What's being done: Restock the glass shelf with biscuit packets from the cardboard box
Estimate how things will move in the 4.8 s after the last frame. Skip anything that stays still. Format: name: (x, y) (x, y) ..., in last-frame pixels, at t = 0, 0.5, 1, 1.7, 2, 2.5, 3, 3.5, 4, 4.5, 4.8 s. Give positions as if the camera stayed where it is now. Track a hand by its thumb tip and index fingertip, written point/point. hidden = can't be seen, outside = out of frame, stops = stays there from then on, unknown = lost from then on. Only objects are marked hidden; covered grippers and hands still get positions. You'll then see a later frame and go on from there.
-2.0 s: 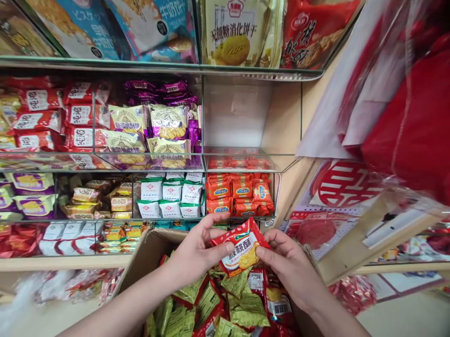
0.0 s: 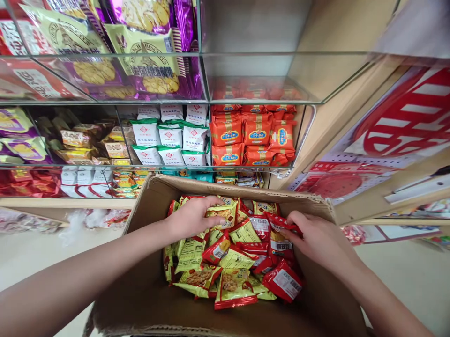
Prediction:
red biscuit packet: (283, 224) (282, 222) hidden (228, 59) (228, 60) (223, 56) (230, 45) (230, 45) (230, 45) (230, 45) hidden
red biscuit packet: (281, 244) (281, 244) hidden hidden hidden hidden (277, 235) (274, 227) (253, 207) outside (233, 47)
right hand: (285, 228)/(293, 228) (290, 220)/(291, 210) unknown

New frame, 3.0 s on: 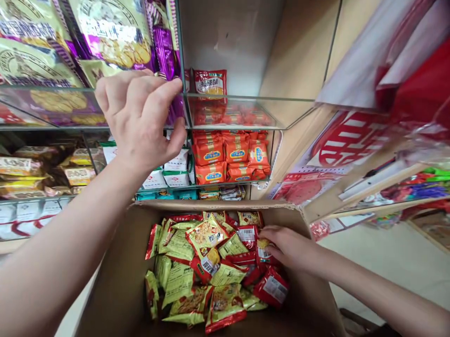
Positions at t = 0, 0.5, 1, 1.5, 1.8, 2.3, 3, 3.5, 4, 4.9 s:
red biscuit packet: (264, 248) (261, 241) (242, 229) (292, 16) (211, 83) (209, 88) (205, 88) (209, 84) stops
red biscuit packet: (271, 287) (271, 287) (271, 287) (271, 287) (271, 287) (271, 287) (271, 287) (271, 287) (281, 293) (253, 233)
left hand: (180, 122)/(169, 84) (189, 145)/(177, 96) (242, 240)/(244, 212) (153, 127)/(146, 70) (164, 131)/(160, 95) (165, 128)/(162, 94) (162, 127)/(161, 91) (172, 134)/(165, 87) (180, 137)/(156, 85) (244, 241)/(249, 197)
right hand: (272, 251)/(261, 249) (267, 248)/(270, 244) (261, 222)/(262, 229) (289, 54)/(303, 24) (218, 92)/(219, 79) (205, 102)/(210, 75) (206, 101)/(209, 70) (263, 228)/(252, 225) (277, 283)/(271, 272) (259, 239)/(258, 202)

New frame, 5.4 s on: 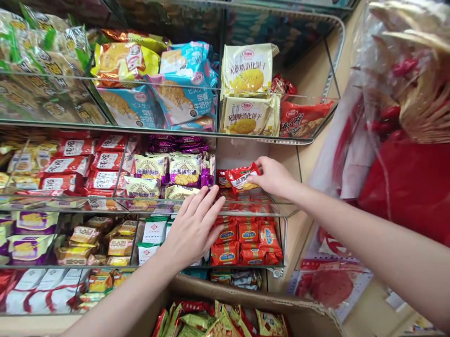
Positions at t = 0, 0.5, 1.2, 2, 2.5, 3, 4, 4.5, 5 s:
red biscuit packet: (243, 177) (229, 179) (229, 178) (232, 180) stops
yellow biscuit packet with red edges: hidden hidden hidden hidden hidden hidden (306, 228) (266, 191) (252, 178)
left hand: (221, 223)/(225, 198) (218, 222)/(224, 200) (214, 220)/(225, 200) outside outside outside (237, 275)/(247, 253) (224, 225)/(233, 204) (222, 225)/(233, 204)
right hand: (249, 179)/(253, 170) (226, 188)/(234, 175) (224, 180)/(234, 165) outside outside outside (307, 263)/(313, 231) unknown

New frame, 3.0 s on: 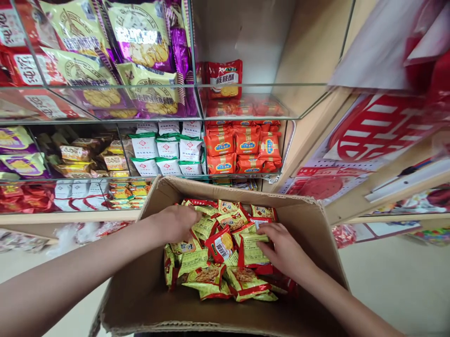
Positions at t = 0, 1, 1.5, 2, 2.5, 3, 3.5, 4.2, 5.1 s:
yellow biscuit packet with red edges: hidden (318, 103) (267, 89) (250, 84) (250, 85) (250, 74) stops
left hand: (191, 232)/(199, 229) (213, 162)/(224, 128) (205, 124)/(215, 90) (203, 126)/(215, 91) (203, 126)/(215, 92) (201, 125)/(214, 92) (216, 153)/(234, 130) (255, 232)/(263, 199) (255, 222)/(258, 219)
right hand: (262, 243)/(257, 238) (313, 129)/(343, 72) unknown

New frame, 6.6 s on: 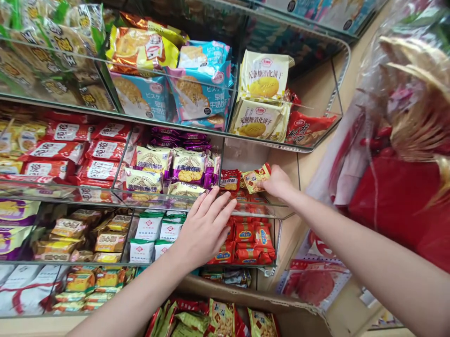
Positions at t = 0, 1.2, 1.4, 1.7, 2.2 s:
yellow biscuit packet with red edges: (256, 178) (247, 181) (248, 181) (247, 181) (255, 181)
right hand: (257, 184)/(266, 174) (247, 186)/(253, 174) (250, 186)/(252, 176) (251, 183)/(254, 169) (231, 328)/(238, 324)

